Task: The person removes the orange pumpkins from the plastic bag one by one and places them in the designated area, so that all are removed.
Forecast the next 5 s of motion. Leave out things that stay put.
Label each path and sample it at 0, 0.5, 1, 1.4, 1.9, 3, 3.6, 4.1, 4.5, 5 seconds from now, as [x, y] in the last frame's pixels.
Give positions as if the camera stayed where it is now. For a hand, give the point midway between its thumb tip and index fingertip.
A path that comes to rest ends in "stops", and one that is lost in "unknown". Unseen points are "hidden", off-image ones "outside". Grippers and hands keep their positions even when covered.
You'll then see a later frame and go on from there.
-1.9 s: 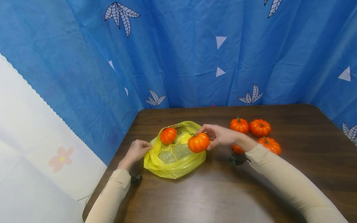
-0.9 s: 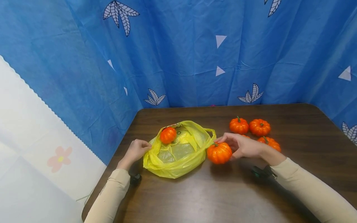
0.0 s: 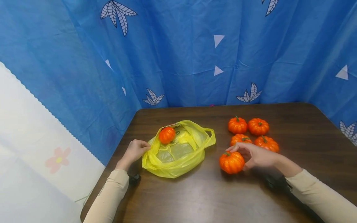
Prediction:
orange pumpkin: [232, 162] [238, 164] [245, 165] [250, 166] [247, 171] stops
right hand: [240, 164] [246, 166] [249, 164] [253, 165] [255, 165] [225, 133] [197, 128] [180, 129] [173, 130] [168, 130]

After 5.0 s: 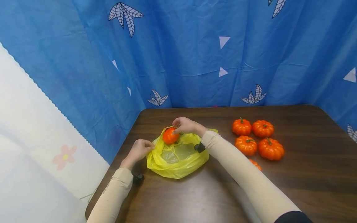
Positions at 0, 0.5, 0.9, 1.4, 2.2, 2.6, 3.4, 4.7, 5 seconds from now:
orange pumpkin: [171, 136] [171, 135] [171, 135] [172, 136] [169, 135] [170, 133] [175, 126] [189, 128] [195, 129]
right hand: [172, 130] [172, 133] [173, 134] [173, 135] [171, 134] [172, 131] [178, 124] [194, 124] [201, 125]

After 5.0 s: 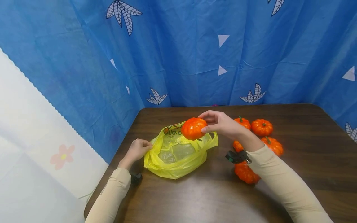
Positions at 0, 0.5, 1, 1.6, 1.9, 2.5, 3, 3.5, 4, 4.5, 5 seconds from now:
orange pumpkin: [194, 128] [203, 132] [211, 135] [221, 138] [228, 139] [242, 143] [255, 147] [266, 154] [274, 159] [280, 165] [280, 167]
right hand: [199, 124] [208, 129] [217, 131] [228, 134] [234, 135] [247, 137] [259, 142] [268, 148] [276, 153] [278, 159] [278, 162]

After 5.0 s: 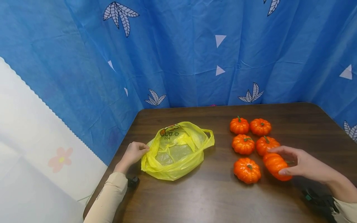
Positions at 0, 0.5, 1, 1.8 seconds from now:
right hand: [275, 162] [273, 166] [273, 169] [269, 173]

